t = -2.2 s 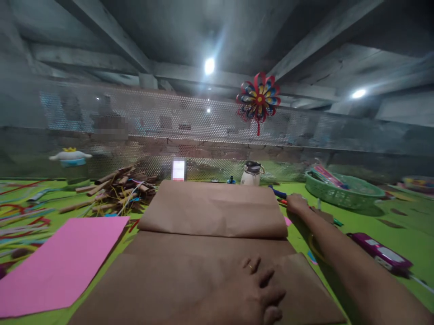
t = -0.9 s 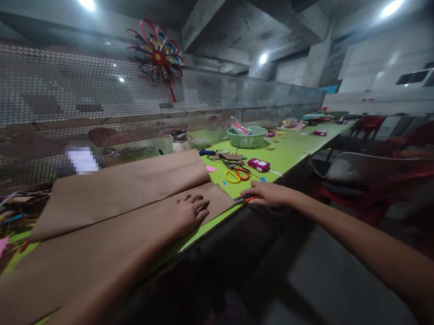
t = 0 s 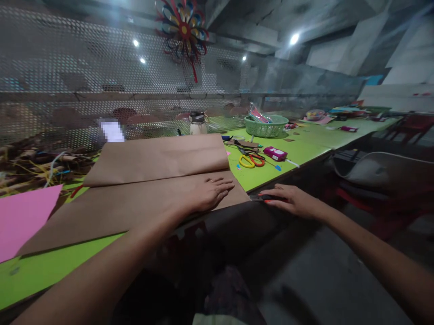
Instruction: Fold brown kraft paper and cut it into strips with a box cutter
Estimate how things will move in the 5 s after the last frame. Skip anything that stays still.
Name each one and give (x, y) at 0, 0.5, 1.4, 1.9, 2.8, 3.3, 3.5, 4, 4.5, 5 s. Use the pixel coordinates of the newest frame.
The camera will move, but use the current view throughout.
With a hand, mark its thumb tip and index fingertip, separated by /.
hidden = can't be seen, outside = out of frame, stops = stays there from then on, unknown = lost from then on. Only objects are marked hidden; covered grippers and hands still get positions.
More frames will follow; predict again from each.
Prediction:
large brown kraft paper sheet: (153, 183) (152, 182) (153, 186) (152, 186) (157, 186) (160, 187) (159, 188) (162, 188) stops
red and black box cutter: (266, 199) (265, 201) (252, 206) (240, 210) (241, 212) (237, 215) (231, 216) (232, 220) (225, 220) (204, 224)
right hand: (269, 202)/(259, 194) (271, 206)/(262, 197) (256, 210)/(248, 201) (242, 216)/(236, 207) (240, 220)/(233, 212) (240, 221)/(231, 210) (235, 222)/(226, 211) (234, 225)/(225, 214) (228, 227)/(219, 217) (207, 231)/(201, 220)

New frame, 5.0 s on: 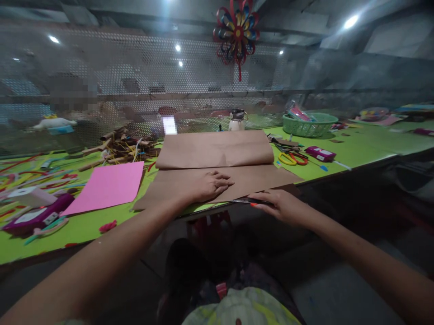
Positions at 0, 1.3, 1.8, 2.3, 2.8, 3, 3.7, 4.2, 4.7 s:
large brown kraft paper sheet: (216, 169) (220, 171) (222, 172) (222, 174) (223, 174) stops
red and black box cutter: (252, 201) (260, 204) (248, 208) (228, 213) (213, 216) (207, 218) (211, 220) (203, 224) (188, 226)
left hand: (228, 187)/(235, 184) (216, 195)/(224, 191) (216, 195)/(223, 192) (216, 196)/(223, 193) (216, 198)/(223, 194) (215, 198)/(223, 194) (185, 202)/(190, 200) stops
right hand: (256, 206)/(248, 198) (264, 209)/(253, 200) (252, 212)/(242, 204) (231, 219)/(224, 209) (215, 222)/(210, 213) (210, 224)/(204, 214) (215, 225)/(207, 216) (206, 228)/(200, 218) (192, 233)/(187, 222)

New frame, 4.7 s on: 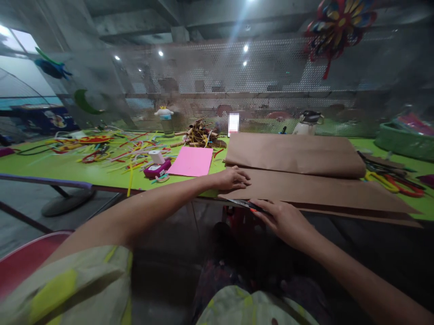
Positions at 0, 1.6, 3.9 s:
large brown kraft paper sheet: (293, 174) (286, 166) (279, 164)
left hand: (245, 188)/(250, 187) (256, 187)/(253, 178) (254, 165)/(252, 165)

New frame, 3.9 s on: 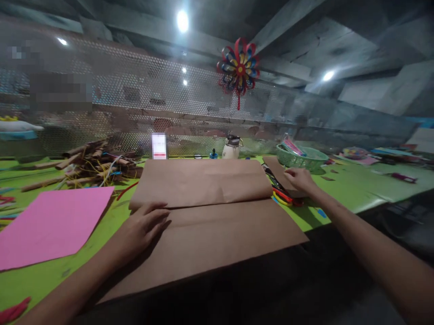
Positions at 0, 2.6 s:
large brown kraft paper sheet: (203, 208) (214, 217)
left hand: (169, 220)/(171, 215) (133, 235)/(126, 240)

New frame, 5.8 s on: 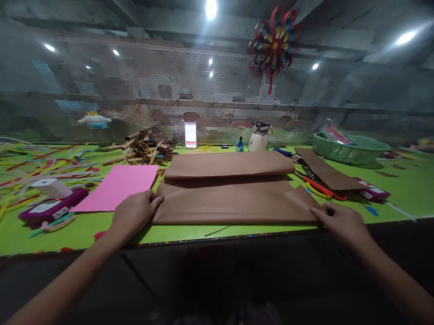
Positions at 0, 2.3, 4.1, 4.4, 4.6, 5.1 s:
large brown kraft paper sheet: (231, 188) (225, 199) (239, 193) (239, 193) (239, 193) (232, 191)
right hand: (312, 209)/(327, 222) (317, 218)/(327, 226) unknown

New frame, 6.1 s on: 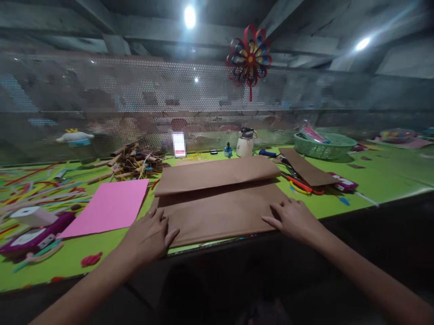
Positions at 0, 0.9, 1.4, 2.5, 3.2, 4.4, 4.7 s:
large brown kraft paper sheet: (218, 197) (222, 198) (217, 198) (209, 193) (206, 193) (212, 194) (214, 196)
left hand: (179, 229)/(169, 228) (186, 230)/(188, 232) (210, 247)/(207, 225) (206, 213)/(195, 217) (210, 211)/(212, 203) unknown
right hand: (265, 217)/(275, 212) (254, 224)/(258, 216) (265, 222)/(250, 215) (248, 215)/(244, 209) (267, 210)/(263, 197) (235, 242)/(227, 222) (232, 251)/(221, 225)

